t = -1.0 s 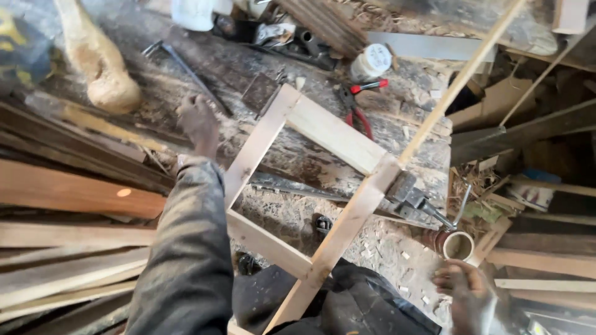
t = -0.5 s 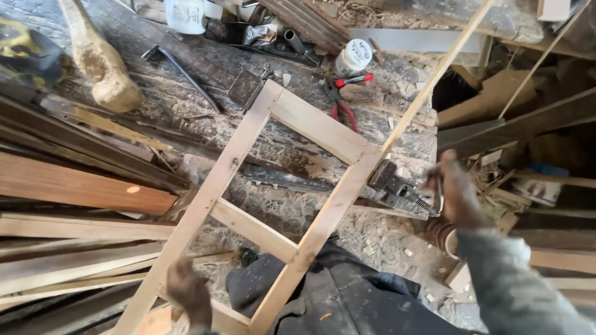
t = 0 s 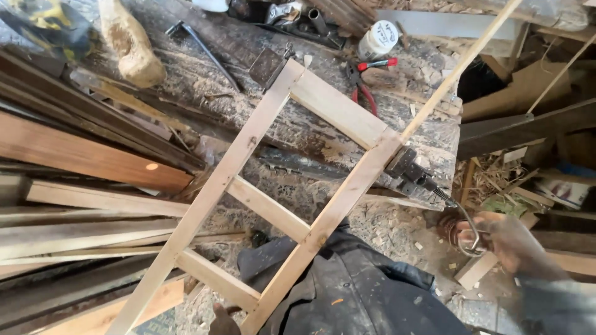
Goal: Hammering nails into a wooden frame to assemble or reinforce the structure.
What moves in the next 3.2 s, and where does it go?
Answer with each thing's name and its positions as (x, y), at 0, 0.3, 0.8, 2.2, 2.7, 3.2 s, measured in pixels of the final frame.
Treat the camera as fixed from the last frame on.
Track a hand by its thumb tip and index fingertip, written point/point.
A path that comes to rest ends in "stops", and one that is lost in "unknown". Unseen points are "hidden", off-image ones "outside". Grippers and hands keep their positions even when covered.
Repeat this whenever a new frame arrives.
metal clamp screw with crank handle: (459, 207) (459, 208) (454, 208) (450, 205) (450, 203) (450, 199)
left hand: (213, 300)/(244, 311) (230, 279)/(245, 295) (241, 276)/(241, 292) (238, 280)/(243, 296) (237, 281)/(242, 299) (238, 275)/(244, 289)
right hand: (479, 217)/(471, 218) (467, 206)/(453, 211) (453, 234)/(453, 225) (473, 174)/(462, 178) (399, 247)/(410, 248) (467, 193)/(444, 198)

